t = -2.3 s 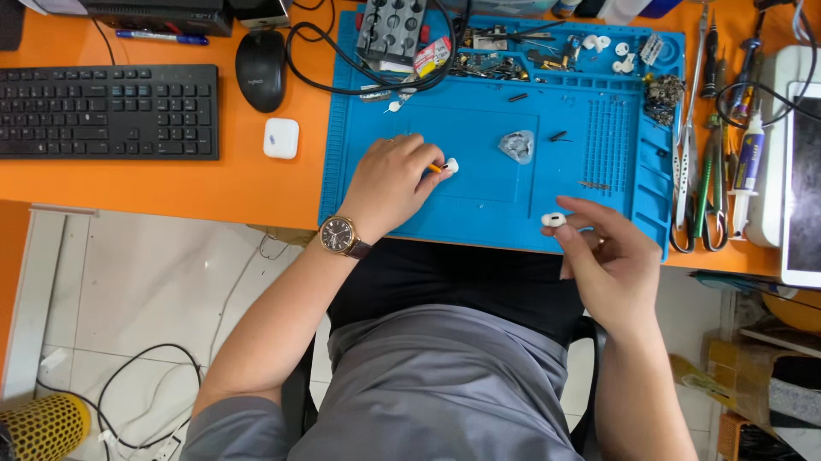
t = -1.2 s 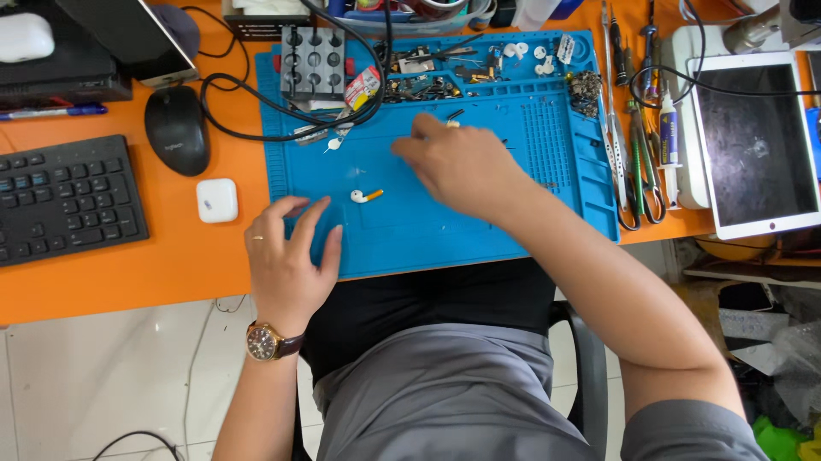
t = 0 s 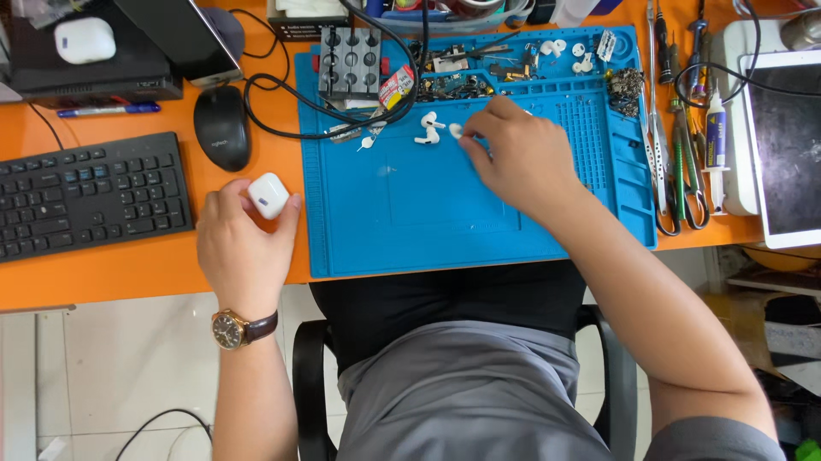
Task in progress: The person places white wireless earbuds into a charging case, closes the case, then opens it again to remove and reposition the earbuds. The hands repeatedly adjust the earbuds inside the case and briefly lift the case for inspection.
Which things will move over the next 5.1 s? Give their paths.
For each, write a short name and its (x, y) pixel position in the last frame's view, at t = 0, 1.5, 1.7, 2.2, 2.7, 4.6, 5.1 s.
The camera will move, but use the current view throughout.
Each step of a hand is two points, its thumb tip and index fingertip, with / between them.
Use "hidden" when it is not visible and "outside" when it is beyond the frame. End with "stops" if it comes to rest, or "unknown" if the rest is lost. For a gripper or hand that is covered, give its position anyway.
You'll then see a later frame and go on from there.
white charging case with blue mark: (268, 196) (340, 164) stops
left hand: (297, 199)/(249, 184) (288, 264)/(298, 280) (304, 308)/(312, 325) (296, 315)/(292, 316) (381, 270)/(378, 267) unknown
right hand: (467, 138)/(471, 136) (430, 221)/(440, 224) (377, 217)/(385, 220) (420, 229)/(421, 233) (541, 171)/(549, 170) (665, 318)/(663, 328) (650, 309)/(651, 301)

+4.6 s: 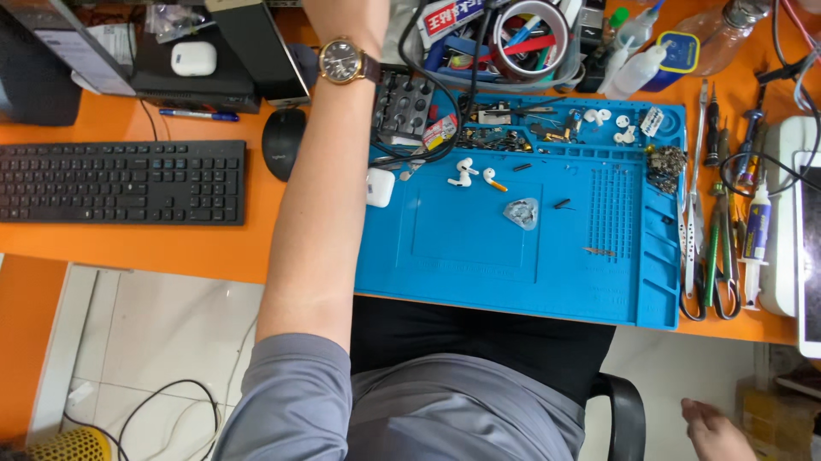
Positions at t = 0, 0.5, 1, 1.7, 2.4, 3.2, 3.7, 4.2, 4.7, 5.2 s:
plain white charging case: hidden (352, 127) (498, 360) (496, 332) (484, 336) (484, 343) (485, 345) (484, 343) stops
white long-stem earbud: hidden hidden hidden (516, 338) (511, 341) (546, 339) (542, 341) (537, 344) (530, 348) (530, 343)
right hand: (685, 397)/(682, 407) (670, 383)/(673, 376) (526, 369)/(509, 314) (537, 311)/(507, 296) (505, 357)/(512, 332) (547, 354)/(545, 323) (543, 356)/(541, 325) (536, 359)/(542, 327) (521, 371)/(526, 325) (532, 360)/(540, 333)

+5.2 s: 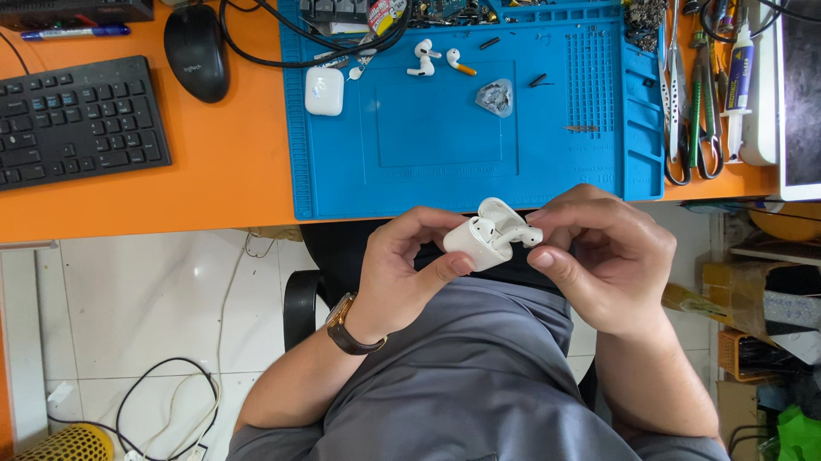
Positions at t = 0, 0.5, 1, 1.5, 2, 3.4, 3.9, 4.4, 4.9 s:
white long-stem earbud: (529, 236) (505, 243) (504, 244) (505, 244) (526, 248) (512, 247) (508, 247) (509, 247) (523, 254)
right hand: (534, 252)/(538, 223) (528, 247)/(529, 224) (522, 254)/(523, 227) (506, 263)/(506, 223) (532, 265)/(525, 231) (523, 263)/(517, 228) (522, 264)/(514, 227) (509, 267)/(509, 230) (525, 269)/(526, 243)

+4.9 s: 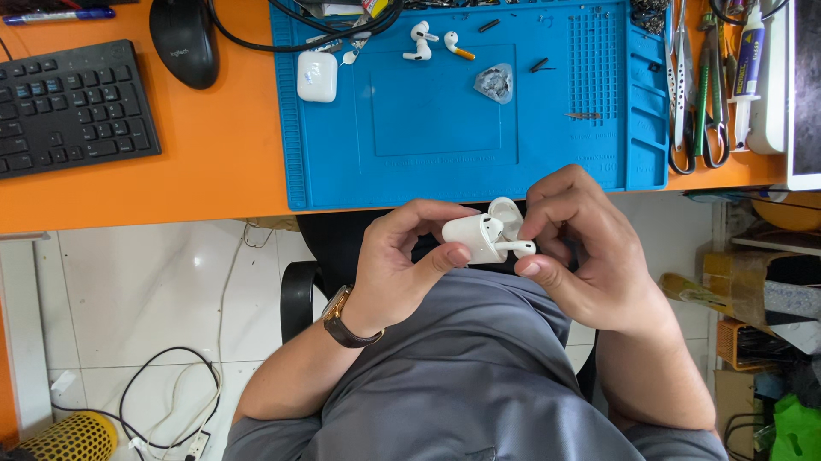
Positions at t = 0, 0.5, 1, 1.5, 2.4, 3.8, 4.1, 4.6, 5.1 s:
plain white charging case: (473, 238) (474, 237) (475, 236) (474, 229) (494, 241) stops
white long-stem earbud: (522, 247) (522, 242) (520, 238) (502, 234) (506, 230) stops
white long-stem earbud: (493, 225) (492, 223) (491, 222) (483, 218) (481, 233) (468, 242) (468, 241) (473, 243) (483, 240)
left hand: (466, 254)/(470, 218) (467, 252)/(469, 214) (467, 252)/(469, 214) (465, 249)/(465, 209) (470, 248)/(488, 216) (470, 260)/(472, 229) (469, 260)/(470, 226) (476, 263)/(476, 228) (478, 265)/(487, 228)
right hand: (523, 263)/(525, 235) (524, 257)/(523, 226) (523, 252)/(521, 223) (530, 255)/(526, 201) (511, 256)/(495, 229) (522, 244)/(496, 224) stops

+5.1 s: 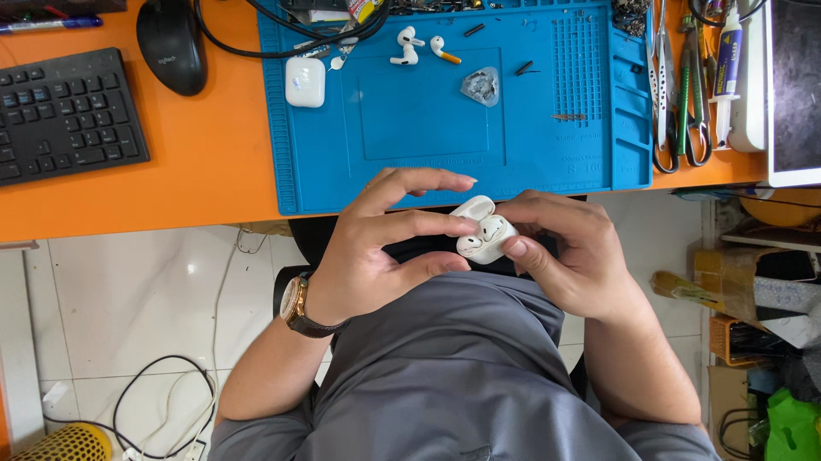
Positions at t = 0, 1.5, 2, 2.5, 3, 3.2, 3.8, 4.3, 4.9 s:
plain white charging case: (488, 239) (487, 226) (456, 180) stops
white long-stem earbud: (493, 228) (490, 215) (466, 168) (456, 176) (463, 171) stops
white long-stem earbud: (471, 241) (465, 232) (447, 175) (443, 193) (433, 183) (430, 179) (419, 170) (443, 187) (445, 185)
left hand: (466, 266)/(474, 229) (469, 247)/(471, 220) (441, 185)/(452, 161) (450, 201)/(445, 186) (434, 189)/(432, 175) (432, 185)/(432, 170) (417, 174)/(417, 160) (446, 194)/(445, 175) (448, 197)/(452, 171)
right hand: (510, 241)/(485, 220) (507, 228)/(483, 212) (471, 188)/(462, 170) stops

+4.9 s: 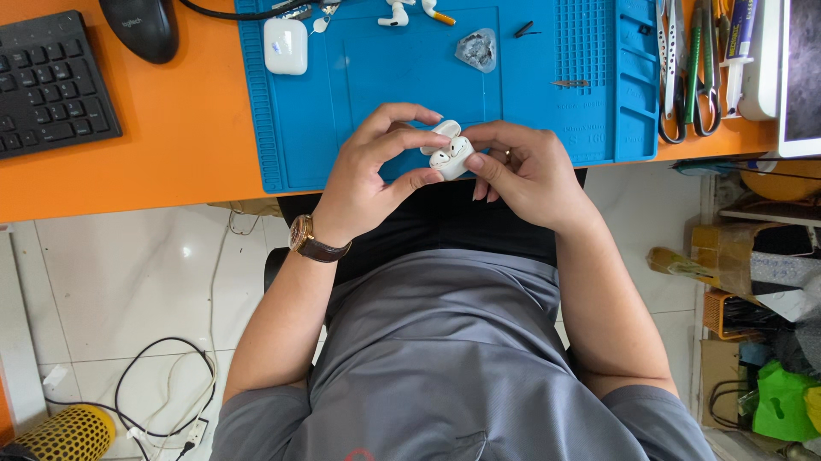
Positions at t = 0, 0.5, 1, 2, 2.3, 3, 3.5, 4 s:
left hand: (442, 171)/(447, 142) (441, 172)/(444, 146) (442, 170)/(444, 148) (444, 174)/(442, 158) (446, 171)/(441, 157) (437, 166)/(433, 152) (439, 168)/(434, 151) (446, 178)/(444, 152)

